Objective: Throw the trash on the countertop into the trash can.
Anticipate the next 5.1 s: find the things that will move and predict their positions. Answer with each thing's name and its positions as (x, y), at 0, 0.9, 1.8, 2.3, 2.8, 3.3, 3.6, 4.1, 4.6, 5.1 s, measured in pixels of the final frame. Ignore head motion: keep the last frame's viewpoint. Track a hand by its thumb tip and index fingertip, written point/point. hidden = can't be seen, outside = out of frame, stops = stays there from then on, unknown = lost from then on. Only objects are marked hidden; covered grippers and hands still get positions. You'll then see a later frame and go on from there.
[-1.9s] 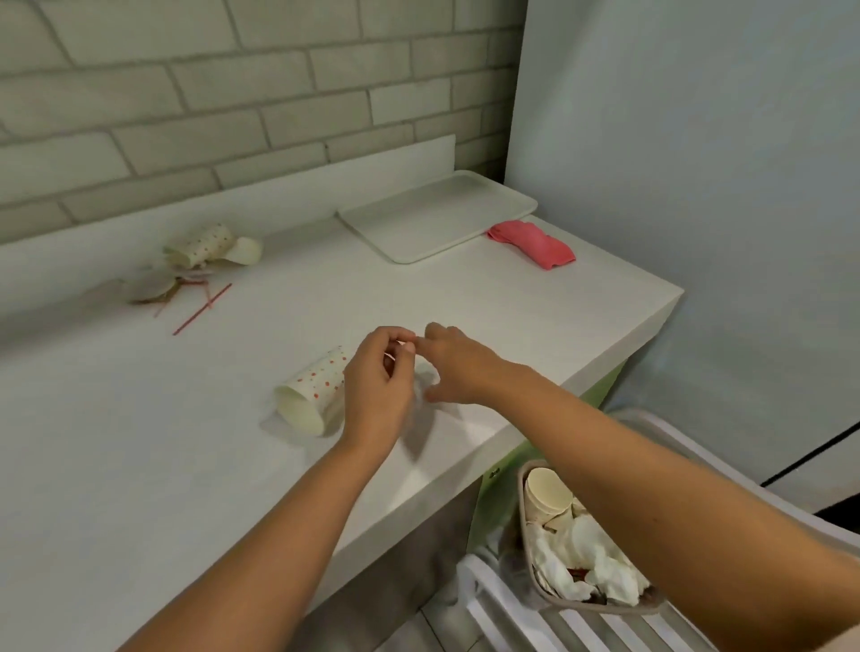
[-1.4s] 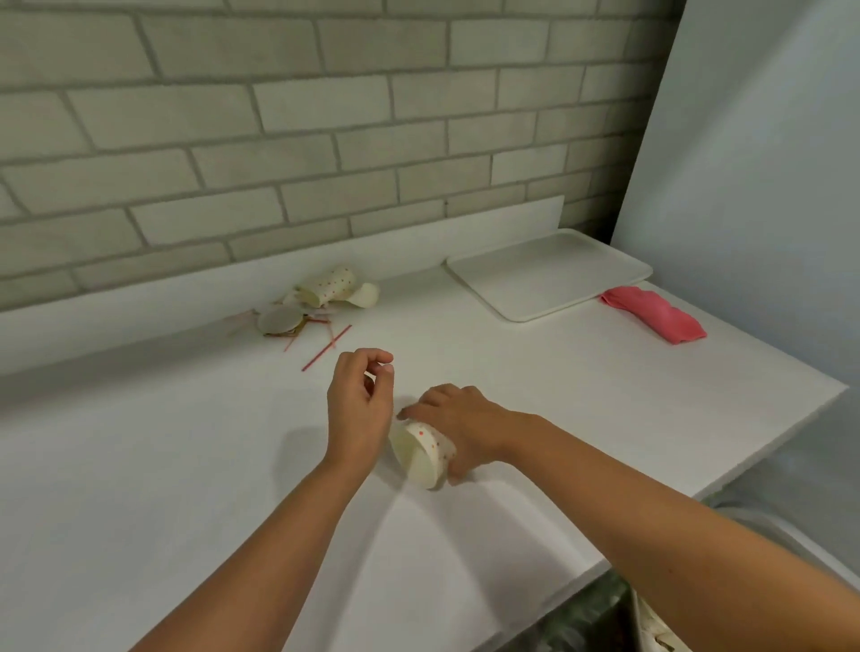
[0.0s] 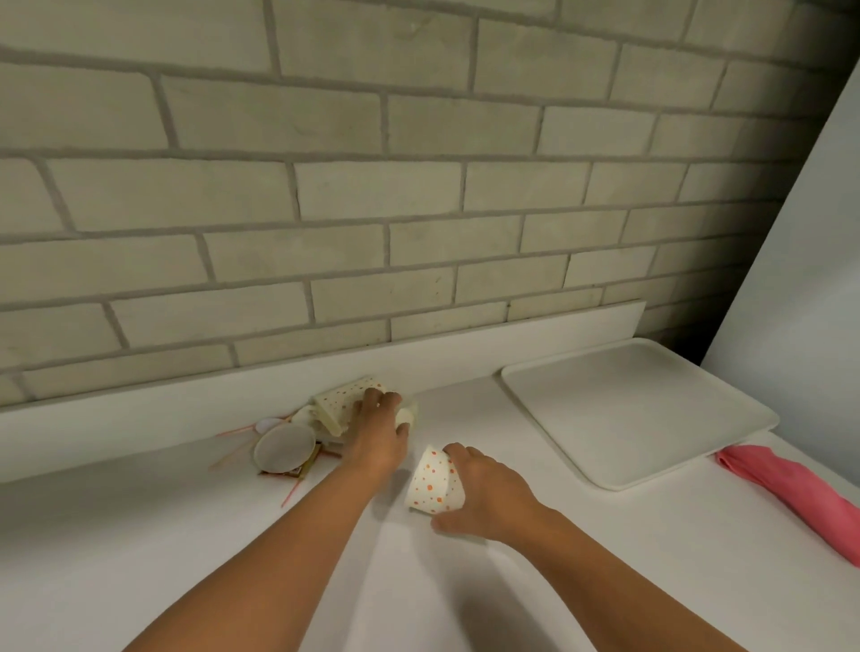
polka-dot paper cup: (433, 481) (471, 475) (454, 468) (459, 475) (461, 488) (488, 494) (564, 515) outside outside outside
flattened white paper cup: (404, 414) (449, 417) (457, 420) (465, 432) (457, 437) (483, 441) (558, 450) outside outside outside
squashed polka-dot paper cup: (344, 402) (344, 402) (344, 402) (344, 402) (368, 406) (379, 403) (458, 413) outside outside outside
left hand: (402, 418)/(395, 395) (427, 421)/(435, 432) (444, 399)/(446, 409) (444, 425)/(445, 433) (378, 408)/(369, 394) (356, 420)/(352, 413) (434, 402)/(430, 399) outside/(846, 607) outside outside
right hand: (430, 517)/(442, 447) (446, 489)/(469, 449) (428, 483)/(453, 431) (432, 481)/(458, 426) (440, 466)/(452, 440) (471, 470)/(482, 439) (543, 479)/(562, 454) outside outside outside

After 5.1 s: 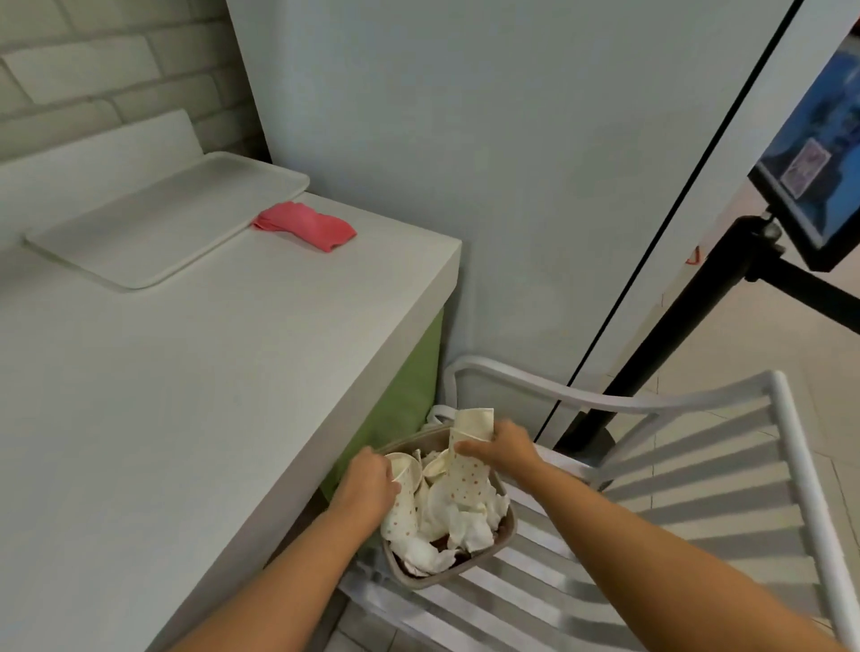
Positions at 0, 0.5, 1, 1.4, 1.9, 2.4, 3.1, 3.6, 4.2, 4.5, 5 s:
polka-dot paper cup: (469, 470) (406, 465) (411, 475) (404, 472) (404, 472) (404, 472) (404, 472) hidden hidden hidden hidden
flattened white paper cup: (473, 423) (404, 443) (394, 454) (399, 453) (399, 453) (399, 453) (399, 453) hidden hidden hidden hidden
squashed polka-dot paper cup: (400, 497) (377, 461) (395, 491) (407, 528) (412, 545) (415, 525) (354, 549) hidden hidden hidden hidden
left hand: (400, 478)/(389, 479) (380, 468)/(366, 480) (397, 486)/(382, 497) (398, 500)/(398, 504) (373, 491)/(394, 473) (354, 462)/(373, 437) (176, 362)/(170, 335) outside outside outside outside
right hand: (457, 445)/(473, 435) (401, 467)/(409, 449) (420, 457)/(408, 463) (419, 496)/(415, 485) (407, 505)/(407, 503) (393, 487)/(383, 491) (197, 387)/(226, 388) outside outside outside outside

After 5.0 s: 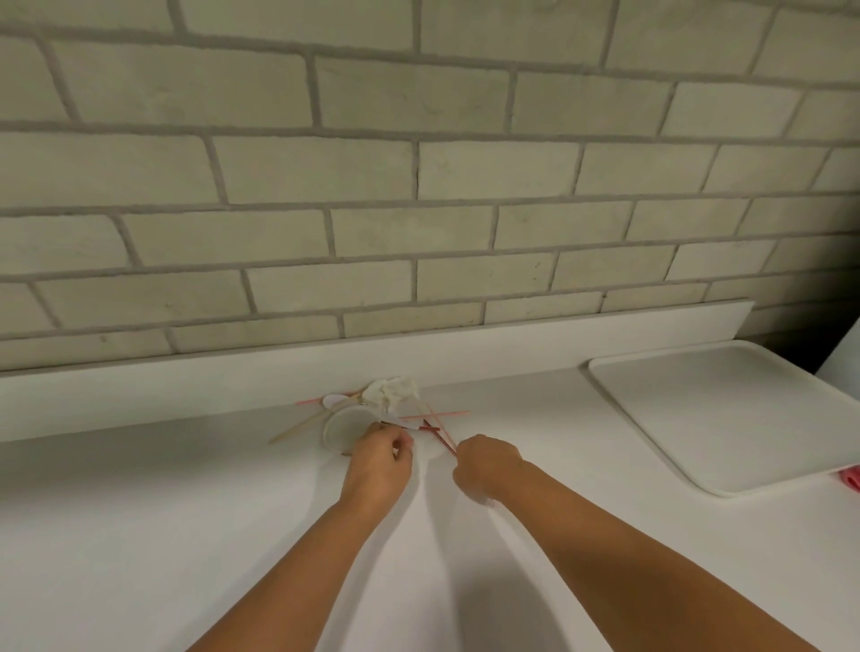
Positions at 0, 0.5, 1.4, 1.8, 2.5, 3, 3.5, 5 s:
round white plastic lid: (349, 428) (349, 428) (348, 420) (293, 400) (289, 406) (301, 409) (331, 414) (406, 447)
bunch of red stirrer straws: (443, 438) (378, 419) (274, 416) (258, 400) (254, 402) (265, 404) (296, 402) (376, 428)
crumpled tissue with plastic spoon and straws: (390, 394) (390, 394) (377, 397) (370, 398) (374, 413) (400, 372) (398, 447) (474, 466)
left hand: (403, 438)/(411, 444) (385, 408)/(401, 421) (311, 408)/(303, 425) (286, 404)/(289, 405) (284, 412)/(287, 412) (294, 413)/(298, 410) (327, 415)/(328, 412) (400, 451)/(402, 448)
right hand: (480, 472)/(470, 473) (403, 446)/(414, 460) (355, 403)/(358, 393) (357, 409)/(370, 415) (381, 396)/(378, 388) (421, 389)/(421, 395) (427, 472)/(421, 463) (508, 508)/(510, 506)

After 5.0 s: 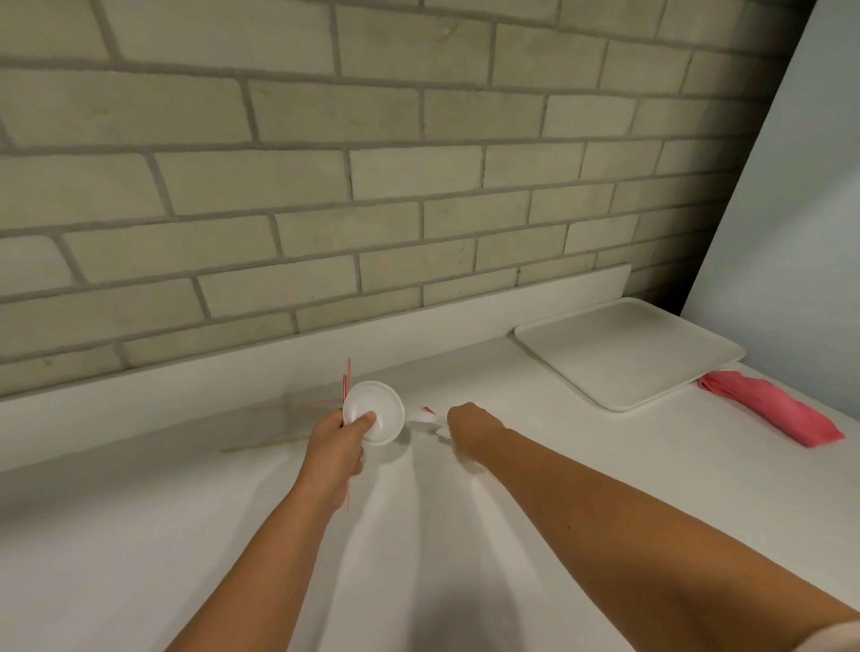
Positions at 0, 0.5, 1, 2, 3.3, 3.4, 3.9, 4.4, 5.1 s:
round white plastic lid: (374, 413) (378, 416) (418, 416) outside outside outside outside outside outside
bunch of red stirrer straws: (347, 397) (351, 398) (393, 394) outside outside outside outside outside outside
crumpled tissue with plastic spoon and straws: (433, 422) (448, 445) (502, 451) outside outside stops
left hand: (369, 416)/(370, 414) (372, 419)/(374, 418) (414, 418)/(414, 414) outside outside outside outside outside outside
right hand: (464, 449)/(466, 445) (479, 453)/(488, 457) (525, 473)/(529, 477) outside outside outside outside outside outside

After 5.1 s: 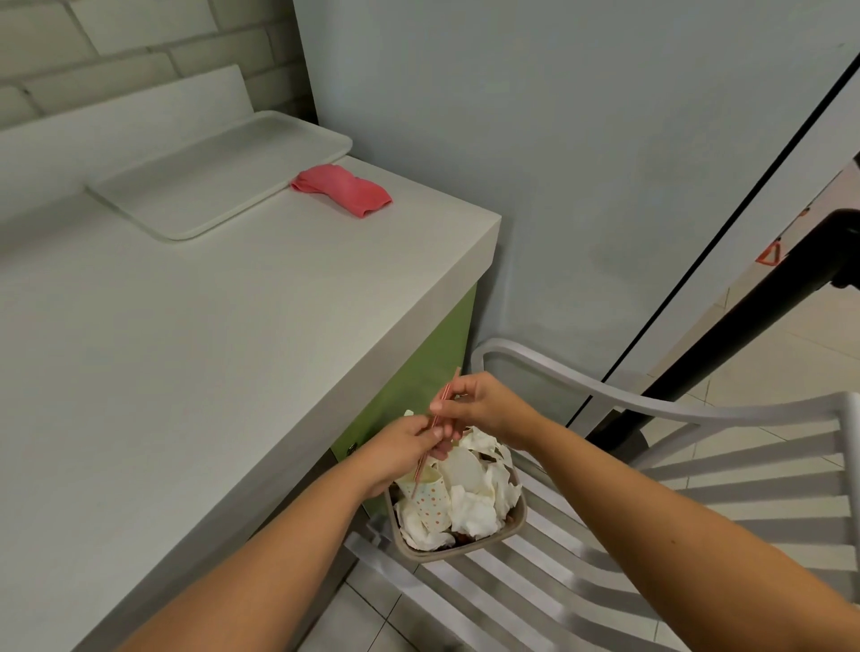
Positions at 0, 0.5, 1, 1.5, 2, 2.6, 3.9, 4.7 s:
bunch of red stirrer straws: (438, 418) (459, 524) hidden hidden hidden hidden hidden hidden
left hand: (443, 430)/(457, 436) (420, 437)/(427, 428) (422, 417)/(428, 403) (260, 312)/(275, 321) outside outside outside outside
right hand: (431, 408)/(431, 415) (453, 508)/(451, 509) (454, 483)/(443, 465) (300, 371)/(328, 375) outside outside outside outside

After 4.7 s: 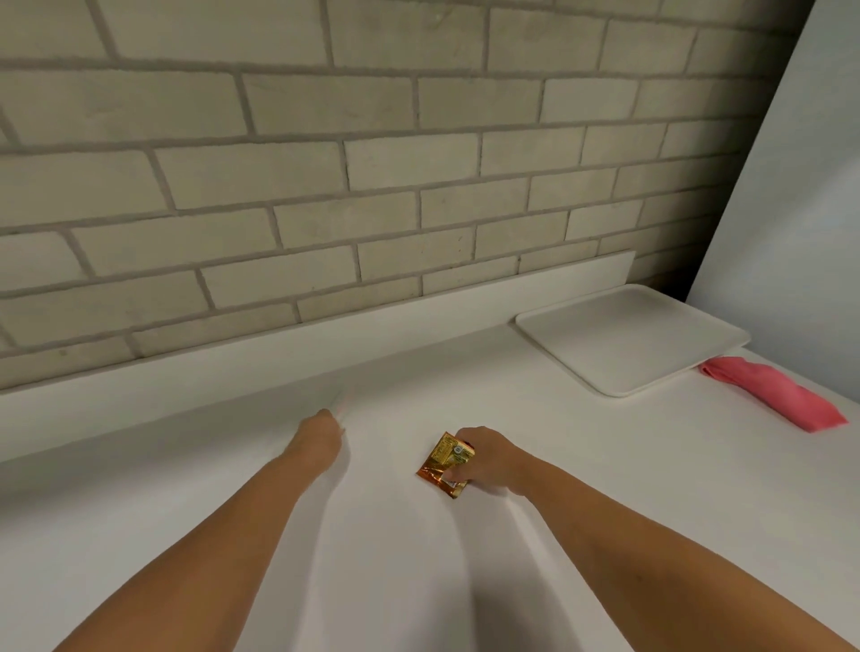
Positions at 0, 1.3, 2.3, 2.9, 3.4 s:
gold sauce packet: (447, 464) (470, 490) (797, 543) outside outside
pink and yellow stirrer pair: (337, 407) (338, 475) outside outside outside
left hand: (330, 421)/(328, 424) (333, 487)/(318, 489) (763, 566)/(806, 610) outside outside
right hand: (444, 475)/(450, 458) (463, 502)/(471, 479) (776, 537)/(773, 536) outside outside

